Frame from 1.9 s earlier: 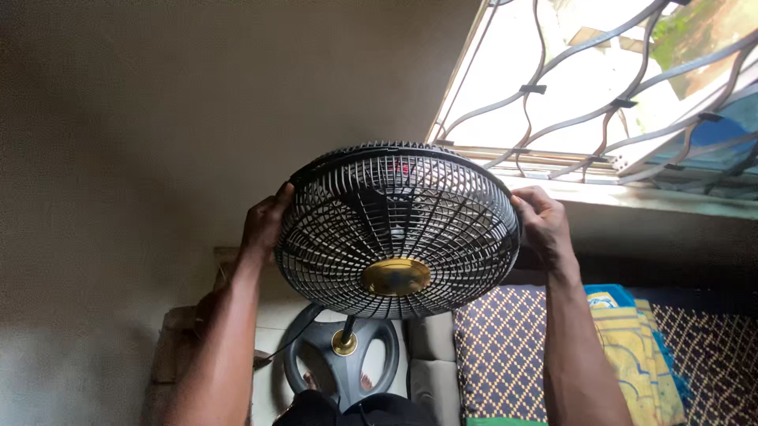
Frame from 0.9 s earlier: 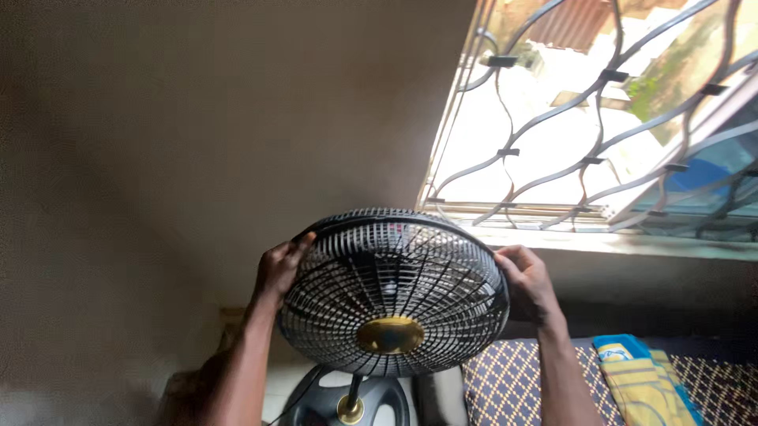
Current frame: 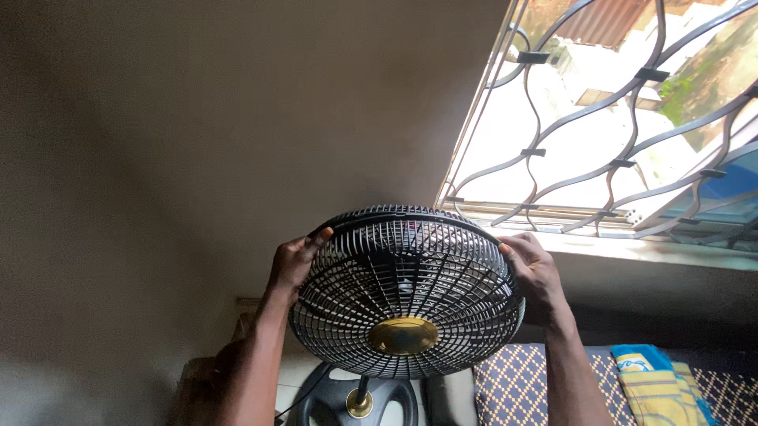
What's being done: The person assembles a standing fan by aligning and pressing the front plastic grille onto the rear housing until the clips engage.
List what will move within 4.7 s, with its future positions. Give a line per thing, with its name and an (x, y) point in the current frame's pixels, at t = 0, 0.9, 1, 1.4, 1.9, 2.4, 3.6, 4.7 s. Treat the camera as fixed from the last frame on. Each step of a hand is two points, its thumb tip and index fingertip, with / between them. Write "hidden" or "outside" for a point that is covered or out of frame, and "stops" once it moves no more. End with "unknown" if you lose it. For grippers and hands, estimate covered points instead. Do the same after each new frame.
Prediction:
black front fan grille with gold badge: (405, 304) (412, 307) (419, 303) (410, 324) (402, 314) (406, 323) (394, 322) (424, 325)
left hand: (325, 231)/(307, 259) (326, 249)/(319, 258) (331, 259)/(313, 286) (331, 284)/(317, 311) (278, 260)/(292, 285) (278, 270)/(286, 288) (281, 268)/(295, 281) (302, 280)/(321, 290)
right hand: (501, 247)/(495, 239) (507, 243)/(501, 238) (508, 243)/(503, 237) (507, 244)/(501, 237) (570, 287)/(547, 277) (547, 300)/(539, 299) (522, 293)/(507, 289) (542, 367)/(515, 342)

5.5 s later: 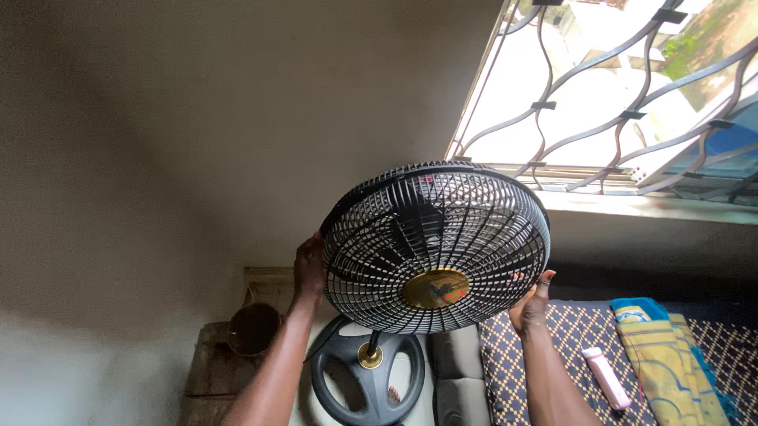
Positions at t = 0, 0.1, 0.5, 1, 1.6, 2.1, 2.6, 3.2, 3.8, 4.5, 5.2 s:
black front fan grille with gold badge: (435, 258) (432, 255) (433, 249) (436, 247) (430, 249) (422, 245) (425, 245) (420, 245) stops
left hand: (317, 235)/(330, 246) (317, 243)/(322, 244) (328, 266)/(315, 249) (322, 258)/(323, 258) (310, 253)/(322, 273) (354, 269)/(302, 231) (351, 253)/(305, 219) (347, 249)/(303, 217) (351, 256)/(301, 223) (347, 253)/(298, 220) (345, 254)/(296, 220)
right hand: (556, 270)/(520, 262) (553, 265)/(518, 256) (557, 236)/(533, 229) (562, 232)/(539, 231) (553, 232)/(541, 238) (544, 230)/(545, 242) (552, 243)/(544, 232) (539, 278)/(530, 265) (540, 270)/(532, 260) (537, 272)/(531, 262) (532, 273)/(529, 263)

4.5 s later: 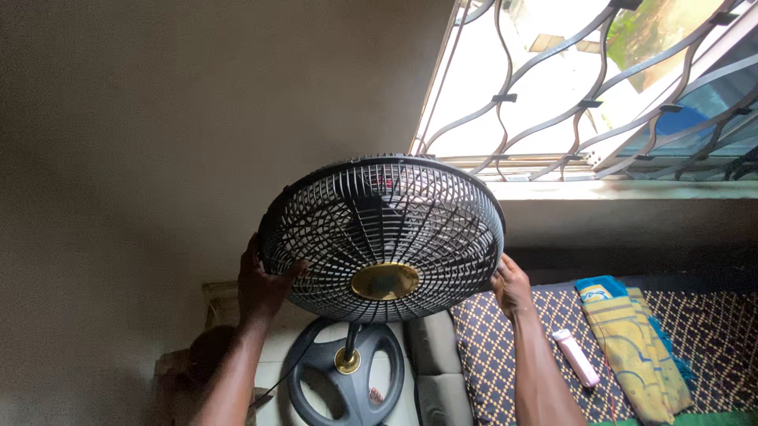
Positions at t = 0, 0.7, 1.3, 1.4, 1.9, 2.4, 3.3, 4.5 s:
left hand: (308, 263)/(253, 233) (306, 264)/(251, 233) (304, 274)/(246, 238) (303, 273)/(245, 239) (306, 256)/(248, 224) (307, 260)/(249, 224) (310, 267)/(252, 227) (322, 267)/(282, 218)
right hand: (499, 260)/(493, 250) (495, 261)/(492, 251) (494, 259)/(488, 251) (495, 258)/(487, 251) (492, 259)/(485, 253) (498, 263)/(479, 265) (491, 273)/(481, 266) (496, 271)/(482, 258)

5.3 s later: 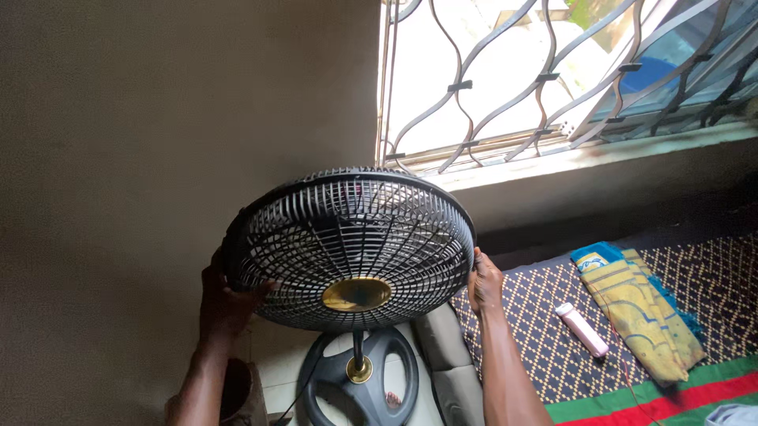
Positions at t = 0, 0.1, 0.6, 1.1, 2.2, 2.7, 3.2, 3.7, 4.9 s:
left hand: (280, 285)/(227, 243) (278, 285)/(223, 244) (280, 279)/(226, 235) (283, 283)/(214, 237) (293, 282)/(221, 233) (294, 274)/(217, 230) (309, 270)/(231, 220) (307, 275)/(230, 223) (304, 273)/(232, 220)
right hand: (480, 251)/(466, 248) (476, 254)/(462, 248) (467, 264)/(457, 254) (470, 267)/(463, 261) (463, 267)/(457, 264) (467, 266)/(452, 268) (454, 275)/(439, 272) (457, 273)/(439, 274) (445, 198)/(446, 196)

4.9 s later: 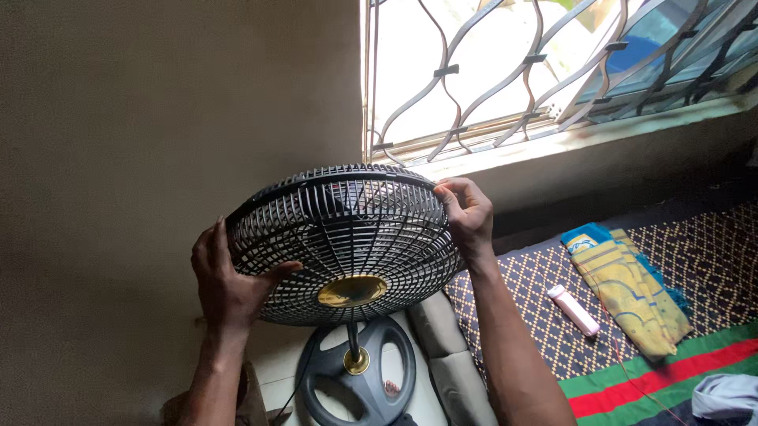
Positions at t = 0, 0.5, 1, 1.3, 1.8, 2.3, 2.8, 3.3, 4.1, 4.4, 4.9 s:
left hand: (299, 273)/(221, 223) (302, 272)/(224, 218) (306, 271)/(232, 218) (314, 264)/(240, 211) (317, 259)/(247, 201) (322, 261)/(270, 193) (327, 263)/(286, 203) (205, 296)/(200, 294) (207, 287)/(229, 280) (204, 285)/(229, 281) (193, 291)/(222, 289)
right hand: (438, 188)/(439, 187) (444, 188)/(442, 188) (450, 192)/(446, 192) (454, 193)/(451, 191) (453, 194)/(451, 190) (455, 192)/(454, 191) (444, 182)/(438, 172) (446, 182)/(442, 175) (454, 195)/(449, 181) (454, 194)/(449, 180) (439, 181)/(431, 169)

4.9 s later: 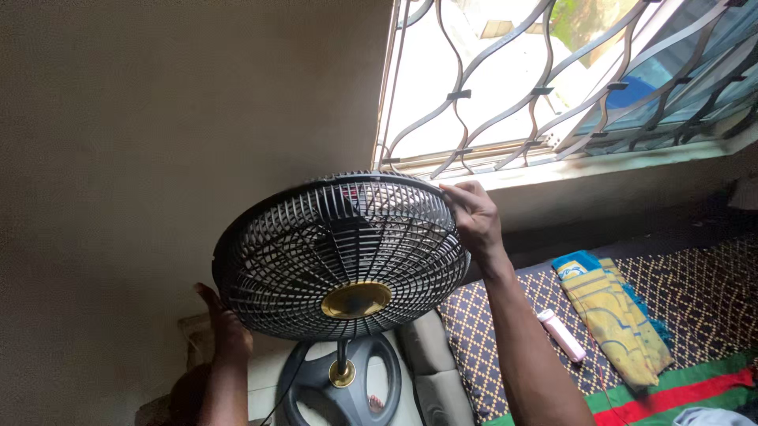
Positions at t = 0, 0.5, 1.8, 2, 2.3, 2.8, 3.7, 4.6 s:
black front fan grille with gold badge: (345, 264) (344, 270) (347, 267) (345, 269) (344, 269) (343, 270) (332, 275) (333, 278)
left hand: (193, 288)/(218, 288) (179, 290)/(224, 284) (227, 312)/(234, 305) (207, 295)/(195, 292) (370, 198)/(361, 170) (368, 192)/(357, 188) (272, 213)/(271, 210) (251, 203)/(255, 205)
right hand: (448, 198)/(440, 186) (448, 202)/(443, 193) (423, 246)/(440, 186) (423, 246)/(440, 185) (421, 245)/(437, 186) (413, 250)/(429, 188) (409, 242)/(420, 187) (397, 236)/(413, 180)

